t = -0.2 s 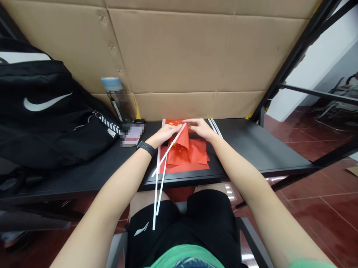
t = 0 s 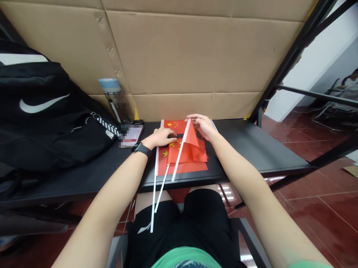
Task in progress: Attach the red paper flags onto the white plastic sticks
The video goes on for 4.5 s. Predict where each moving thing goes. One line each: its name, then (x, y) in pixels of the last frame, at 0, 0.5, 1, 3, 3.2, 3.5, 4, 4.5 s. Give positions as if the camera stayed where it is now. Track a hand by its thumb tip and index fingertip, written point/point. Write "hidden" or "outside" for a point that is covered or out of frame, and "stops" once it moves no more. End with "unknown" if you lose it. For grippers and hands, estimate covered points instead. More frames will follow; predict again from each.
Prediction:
red paper flag: (190, 137) (212, 130) (204, 134) (191, 143) (189, 141) (189, 138) (190, 139) (193, 134)
white plastic stick: (181, 150) (243, 135) (219, 137) (179, 159) (176, 155) (179, 147) (193, 126) (200, 120)
white plastic stick: (163, 184) (170, 182) (169, 183) (162, 189) stops
left hand: (178, 138)/(177, 138) (179, 135)/(171, 140) (181, 147)/(183, 142) unknown
right hand: (195, 125)/(187, 119) (203, 113)/(199, 109) (200, 119)/(194, 110) (191, 134)/(178, 124) (193, 133)/(181, 122) (197, 130)/(187, 118) (204, 125)/(196, 112) (211, 115)/(208, 107)

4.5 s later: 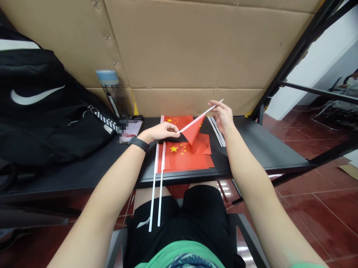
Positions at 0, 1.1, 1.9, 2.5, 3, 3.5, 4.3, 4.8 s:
red paper flag: (193, 130) (190, 144) (192, 126) (180, 126) (181, 124) stops
white plastic stick: (201, 116) (210, 121) (222, 114) (223, 114) (222, 115) (219, 118) (211, 140) (204, 138)
left hand: (181, 137)/(179, 138) (184, 145)/(183, 146) (177, 114)/(175, 111) (165, 118)/(165, 120) (168, 123)/(166, 121) (183, 132)/(182, 129) (184, 131)/(182, 126) unknown
right hand: (213, 111)/(209, 103) (231, 103)/(227, 100) (240, 113)/(239, 106) (238, 112)/(238, 106) (236, 112)/(235, 106) (231, 111)/(230, 106) (203, 127)/(201, 126) (203, 131)/(211, 117)

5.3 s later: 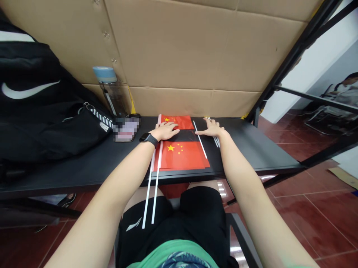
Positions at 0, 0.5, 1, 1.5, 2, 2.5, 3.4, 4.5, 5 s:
white plastic stick: (200, 139) (209, 134) (209, 133) (211, 134) (204, 131) stops
red paper flag: (182, 155) (182, 155) (182, 155) (182, 155) (182, 155) (182, 155) (183, 155) (190, 153) (188, 146)
white plastic stick: (157, 182) (157, 182) (157, 182) (157, 182) (157, 182) (157, 182) (157, 181) (174, 176) (193, 156)
left hand: (180, 130)/(178, 125) (180, 130)/(178, 126) (180, 130)/(179, 127) (180, 130)/(179, 127) (181, 130)/(179, 127) (181, 130)/(180, 127) (161, 142)/(161, 137) (171, 135)/(171, 135) (174, 127)/(171, 130)
right hand: (195, 132)/(204, 118) (203, 127)/(211, 119) (206, 125)/(213, 120) (207, 122)/(214, 120) (208, 125)/(215, 121) (208, 124)/(214, 122) (175, 148)/(177, 144) (174, 137)/(173, 138) (174, 136)/(178, 140)

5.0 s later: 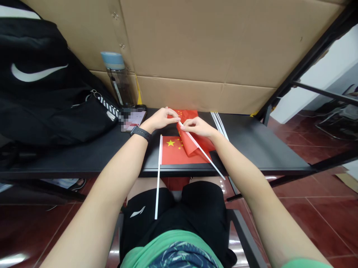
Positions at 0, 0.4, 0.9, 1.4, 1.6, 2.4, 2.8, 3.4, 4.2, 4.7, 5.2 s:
red paper flag: (195, 140) (195, 139) (194, 138) (194, 140) (190, 139) (189, 139) (190, 144) stops
white plastic stick: (201, 150) (203, 145) (195, 130) (191, 133) (184, 122) (176, 107) (159, 80) (185, 123) (218, 128) stops
left hand: (181, 120)/(178, 122) (180, 117)/(178, 119) (171, 106)/(173, 106) (185, 114)/(187, 121) (179, 108)/(179, 107) (178, 106)/(177, 103) (169, 94)/(167, 88) (186, 109)/(192, 119) (194, 124)/(194, 126) stops
right hand: (181, 129)/(185, 133) (183, 131)/(190, 135) (186, 126)/(194, 131) (183, 130)/(193, 133) (183, 131)/(193, 134) (184, 134)/(191, 136) (184, 142)/(191, 143) (192, 115)/(189, 114) (212, 121)/(208, 118) (213, 121)/(217, 116) (215, 119)/(219, 117)

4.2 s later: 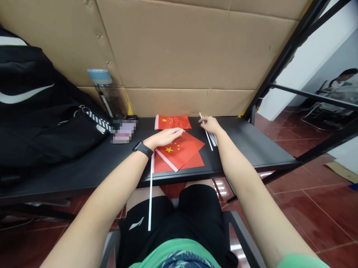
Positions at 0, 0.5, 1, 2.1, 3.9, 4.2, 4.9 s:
red paper flag: (180, 151) (180, 151) (180, 151) (182, 147) (180, 120) (175, 124) (173, 124)
white plastic stick: (206, 132) (208, 133) (209, 132) (199, 125) stops
left hand: (184, 131)/(185, 133) (184, 132)/(185, 134) (184, 132)/(185, 134) (170, 142)/(165, 143) (166, 125)/(164, 117) (168, 131)/(165, 123) (167, 132)/(162, 126)
right hand: (203, 126)/(199, 124) (203, 126)/(207, 121) (205, 124)/(209, 121) (187, 135)/(189, 134) (191, 122)/(192, 119) unknown

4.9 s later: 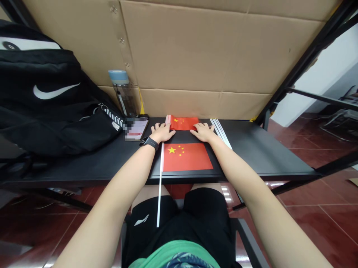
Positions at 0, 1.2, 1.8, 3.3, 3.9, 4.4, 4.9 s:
white plastic stick: (217, 130) (217, 130) (209, 134) (216, 134) (212, 132) (212, 132) hidden
red paper flag: (187, 157) (187, 157) (187, 157) (187, 157) (182, 159) (202, 153) (207, 149)
white plastic stick: (160, 185) (160, 185) (160, 185) (160, 185) (161, 184) (185, 174) (187, 167)
left hand: (176, 132)/(172, 125) (172, 132)/(168, 123) (173, 133)/(169, 122) (172, 132)/(169, 122) (170, 130)/(168, 127) (176, 132)/(173, 136) (195, 137)/(187, 141)
right hand: (191, 130)/(193, 127) (209, 127)/(215, 122) (205, 127)/(219, 121) (214, 126)/(219, 123) (173, 150)/(160, 149) (188, 140)/(185, 142) (192, 130)/(191, 128)

